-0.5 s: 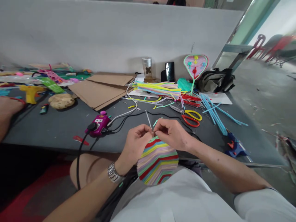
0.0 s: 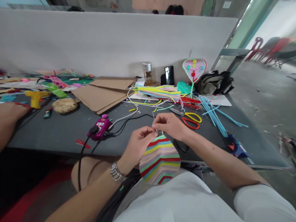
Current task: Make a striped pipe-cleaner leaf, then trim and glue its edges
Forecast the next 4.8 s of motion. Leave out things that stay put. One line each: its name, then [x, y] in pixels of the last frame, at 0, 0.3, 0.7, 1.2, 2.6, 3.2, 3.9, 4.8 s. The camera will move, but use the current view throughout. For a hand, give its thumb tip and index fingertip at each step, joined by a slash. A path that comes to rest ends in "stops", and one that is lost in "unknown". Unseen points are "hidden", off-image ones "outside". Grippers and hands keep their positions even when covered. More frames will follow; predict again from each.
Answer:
striped pipe-cleaner leaf: [160, 160] [162, 159] [156, 158] [151, 151] [151, 139] stops
thin metal wire: hidden hidden hidden hidden [158, 175] [147, 158] [159, 158] [177, 148]
left hand: [160, 133]/[157, 136] [160, 133]/[158, 135] [156, 132]/[151, 136] [151, 129]/[147, 133] [157, 169]/[164, 168] [128, 154]/[130, 153] [123, 146]/[127, 143] [140, 150]/[143, 150]
right hand: [153, 127]/[155, 127] [152, 122]/[156, 123] [172, 107]/[172, 108] [173, 107]/[176, 103] [158, 156]/[155, 157] [154, 155]/[151, 162] [172, 158]/[173, 163] [188, 145]/[184, 144]

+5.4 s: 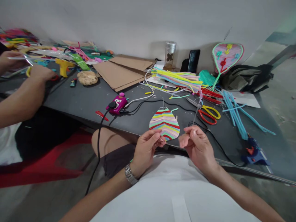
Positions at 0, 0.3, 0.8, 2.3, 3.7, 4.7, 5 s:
thin metal wire: [181, 148] [168, 149] [163, 141] [163, 145] [161, 141] [159, 144] [158, 144]
left hand: [161, 133]/[161, 132] [155, 129]/[158, 129] [156, 128]/[157, 130] [156, 130]/[157, 131] [152, 126]/[153, 127] [149, 126]/[150, 127] [149, 125]/[148, 126]
right hand: [192, 129]/[186, 131] [180, 138]/[177, 144] [170, 150]/[173, 158] [168, 151]/[172, 157] [169, 145]/[173, 153] [169, 148]/[171, 153] [168, 151]/[168, 157]

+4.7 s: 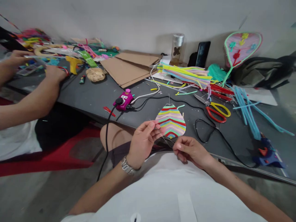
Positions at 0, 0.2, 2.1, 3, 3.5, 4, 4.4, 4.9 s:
thin metal wire: [166, 141] [165, 141] [147, 114] [166, 109] [169, 118] [172, 121] [144, 115] [149, 111]
scissors with red and yellow handles: [213, 109] [213, 109] [219, 109] [191, 139] [186, 137] [185, 138] [189, 144] [223, 114]
left hand: [156, 123]/[156, 124] [156, 122]/[155, 123] [135, 103]/[136, 104] [152, 104]/[153, 101] [159, 114]/[163, 113] [163, 121]/[167, 122] [127, 107]/[129, 111] [139, 101]/[136, 101]
right hand: [176, 145]/[177, 151] [175, 149]/[175, 155] [221, 107]/[222, 111] [188, 145]/[198, 151] [182, 146]/[193, 147] [182, 146]/[191, 148] [185, 149]/[194, 155] [222, 116]/[230, 120]

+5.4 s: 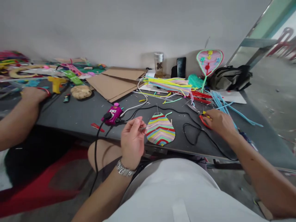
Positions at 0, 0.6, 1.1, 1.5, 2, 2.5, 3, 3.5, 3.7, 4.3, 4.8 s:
thin metal wire: [149, 129] [158, 137] [158, 139] [158, 143] [158, 144] [158, 143] [173, 150] [169, 145] [170, 147] [172, 147] [174, 149]
left hand: [141, 119]/[140, 119] [150, 127]/[151, 128] [152, 130]/[151, 129] [149, 130]/[148, 129] [148, 131]/[147, 132] [144, 130]/[142, 130] [172, 152]/[173, 154] [168, 145]/[167, 150] [169, 148]/[169, 153] [170, 148]/[171, 153] [174, 149]/[175, 153]

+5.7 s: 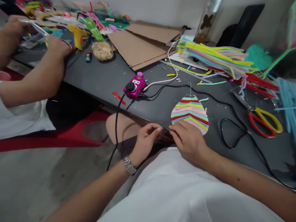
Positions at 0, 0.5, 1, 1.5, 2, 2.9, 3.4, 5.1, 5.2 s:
left hand: [164, 128]/[161, 131] [164, 129]/[163, 134] [167, 129]/[166, 133] [166, 128]/[165, 133] [166, 130]/[163, 134] [164, 131]/[162, 133] [167, 133]/[165, 134] [177, 137]/[168, 137] [174, 136]/[167, 135]
right hand: [173, 131]/[169, 132] [168, 128]/[166, 129] [168, 131]/[165, 130] [167, 133]/[163, 129] [173, 133]/[166, 131] [168, 124]/[167, 128] [171, 128]/[170, 130] [165, 133]/[166, 131] [166, 133]/[167, 131]

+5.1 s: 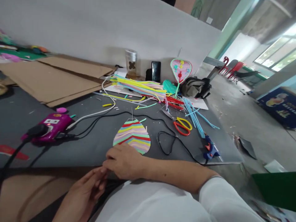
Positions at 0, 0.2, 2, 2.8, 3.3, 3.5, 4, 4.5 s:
left hand: [112, 171]/[106, 175] [110, 171]/[106, 173] [107, 169]/[105, 173] [106, 171]/[105, 174] [107, 170]/[108, 172] [107, 171]/[108, 173] [104, 170]/[104, 174] [106, 169]/[103, 174]
right hand: [104, 172]/[108, 167] [105, 170]/[109, 167] [114, 165]/[109, 168] [111, 166]/[110, 168] [111, 161]/[107, 165] [110, 162]/[109, 166] [107, 161]/[109, 163] [112, 160]/[110, 166]

